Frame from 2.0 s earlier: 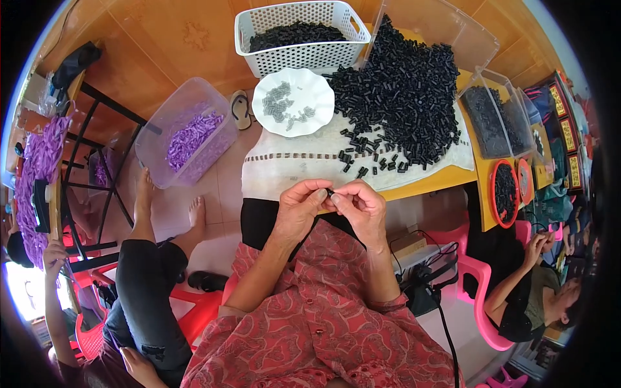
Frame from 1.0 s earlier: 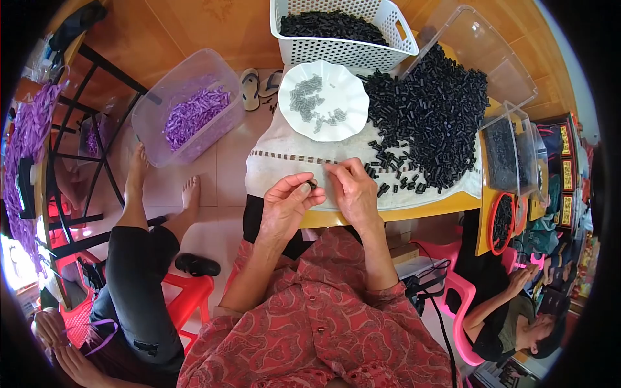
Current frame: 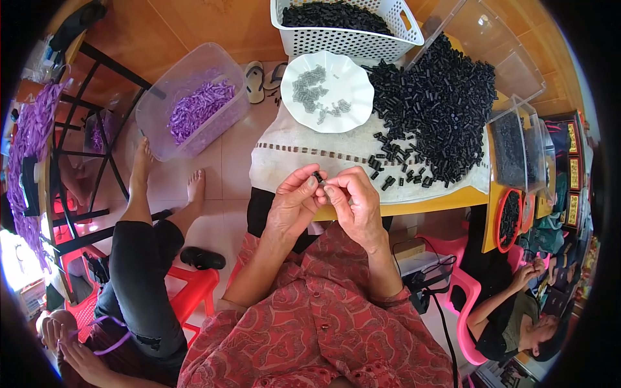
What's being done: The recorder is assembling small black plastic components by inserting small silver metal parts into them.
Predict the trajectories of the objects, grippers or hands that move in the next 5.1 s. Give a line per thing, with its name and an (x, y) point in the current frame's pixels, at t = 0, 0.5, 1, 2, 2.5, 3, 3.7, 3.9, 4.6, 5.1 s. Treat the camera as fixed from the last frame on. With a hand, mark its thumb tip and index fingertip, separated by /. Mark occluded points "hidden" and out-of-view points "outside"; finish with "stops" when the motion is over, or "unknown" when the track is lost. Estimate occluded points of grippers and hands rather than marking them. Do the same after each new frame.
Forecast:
black plastic housing: (318, 177) (324, 180) (326, 184) (335, 186) (335, 187) (337, 186) (335, 186) (334, 185) (339, 192) (338, 193)
black plastic plunger: hidden hidden hidden hidden hidden (357, 185) (342, 192) stops
left hand: (309, 179)/(315, 166) (315, 185)/(319, 169) (318, 190)/(323, 174) (328, 187)/(334, 176) (328, 188)/(335, 177) (328, 188)/(335, 175) (327, 190)/(333, 176) (327, 190)/(332, 176) (332, 197)/(336, 184) (331, 197)/(336, 185)
right hand: (331, 186)/(334, 184) (333, 188)/(335, 189) (336, 191)/(342, 192) (390, 162)/(397, 158) (396, 162)/(397, 159) (364, 190)/(362, 185) (347, 196)/(349, 193) (346, 198)/(350, 194) (347, 200)/(350, 200) (346, 201)/(349, 200)

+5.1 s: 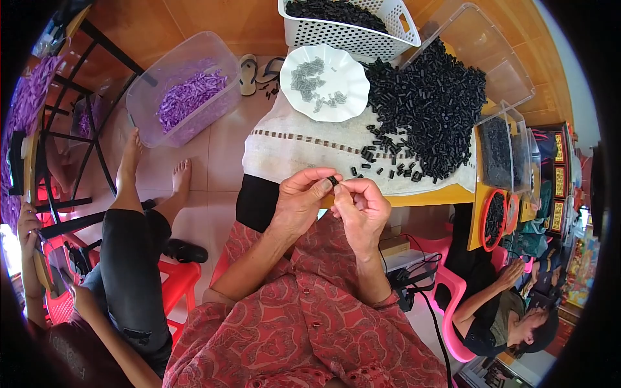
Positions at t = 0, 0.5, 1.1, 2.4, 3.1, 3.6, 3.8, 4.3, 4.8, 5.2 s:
left hand: (325, 184)/(331, 172) (325, 183)/(333, 169) (324, 184)/(332, 163) (333, 200)/(334, 172) (315, 138)/(321, 126) (323, 15)/(316, 14) (287, 69)/(289, 61) (249, 170)/(248, 161) (261, 175)/(269, 169) (233, 169)/(239, 162)
right hand: (340, 188)/(343, 187) (341, 190)/(347, 175) (333, 195)/(342, 169) (337, 191)/(349, 186) (343, 192)/(353, 173) (349, 204)/(352, 199) (352, 207)/(355, 202) (351, 237)/(354, 237) (369, 227)/(368, 228) (364, 222)/(364, 224)

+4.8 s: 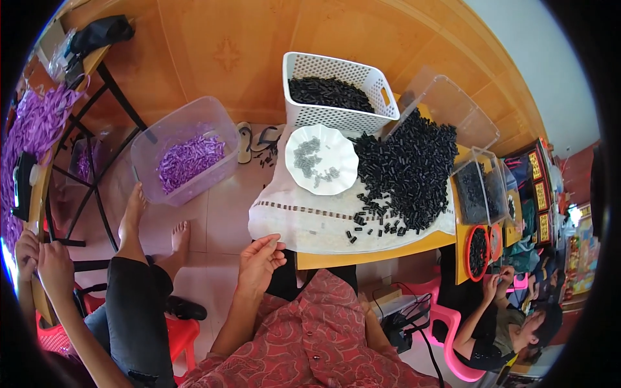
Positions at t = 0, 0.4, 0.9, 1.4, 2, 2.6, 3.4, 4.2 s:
left hand: (269, 242)/(275, 236) (243, 236)/(247, 230) stops
right hand: (362, 280)/(361, 281) (358, 276)/(357, 278) (361, 282)/(360, 283) (360, 302)/(358, 303) (359, 312)/(356, 313) (357, 314)/(353, 314) (351, 311)/(346, 311) (341, 302)/(334, 303)

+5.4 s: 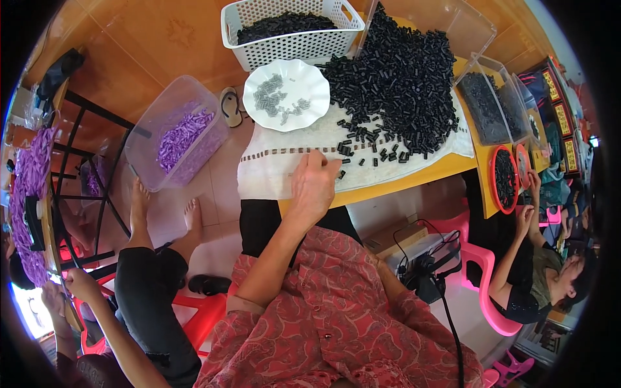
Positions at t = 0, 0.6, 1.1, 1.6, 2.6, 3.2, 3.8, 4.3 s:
black plastic housing: hidden (301, 178) (275, 180) (284, 183) (301, 191) (290, 190) (298, 195) (295, 200)
left hand: (333, 173)/(334, 165) (298, 182)/(299, 175) (270, 187)/(271, 176) (277, 191)/(277, 178) (297, 200)/(300, 184) (280, 193)/(286, 183) (288, 198)/(293, 188) (288, 202)/(295, 193)
right hand: (356, 245)/(357, 245) (359, 230)/(364, 230) (316, 173)/(317, 167) (310, 167)/(311, 161) (316, 194)/(313, 187) (311, 202)/(308, 194) (307, 202)/(306, 198) (305, 207)/(310, 205)

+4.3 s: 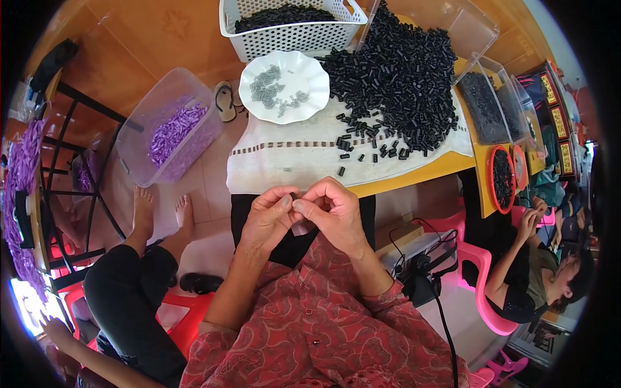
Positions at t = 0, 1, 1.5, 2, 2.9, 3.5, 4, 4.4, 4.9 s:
black plastic housing: (292, 196) (293, 193) (295, 190) (291, 189) (292, 190) (295, 194) (296, 197) (303, 196) (307, 200)
black plastic plunger: hidden hidden (319, 179) (298, 196) (296, 196) (298, 198) hidden hidden hidden
left hand: (285, 198)/(292, 188) (287, 197)/(290, 181) (287, 195)/(290, 180) (283, 193)/(286, 179) (286, 195)/(289, 181) (289, 197)/(294, 183) (290, 198)/(294, 178) (298, 205)/(301, 177) (303, 209)/(303, 185)
right hand: (303, 203)/(308, 201) (361, 136)/(367, 134) (326, 183)/(326, 180) (305, 203)/(306, 197) (303, 204)/(302, 195) (302, 202)/(303, 198) (298, 204)/(300, 185) (305, 206)/(306, 186) (305, 206)/(311, 193)

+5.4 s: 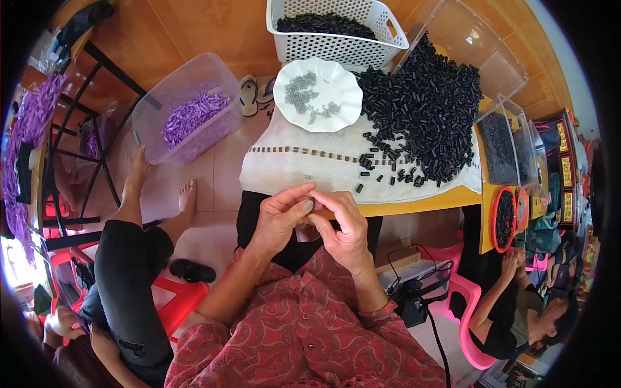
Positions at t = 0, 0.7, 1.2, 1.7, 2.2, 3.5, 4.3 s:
left hand: (308, 204)/(314, 186) (316, 15)/(316, 17) (305, 149)/(305, 143) (301, 144)/(303, 135) (308, 138)/(304, 134) (356, 177)/(356, 173) (345, 192)/(349, 186)
right hand: (318, 214)/(320, 194) (340, 209)/(341, 199) (347, 201)/(350, 194) (348, 202)/(350, 196) (352, 202)/(355, 197) (372, 196)/(375, 195) (369, 195)/(371, 189)

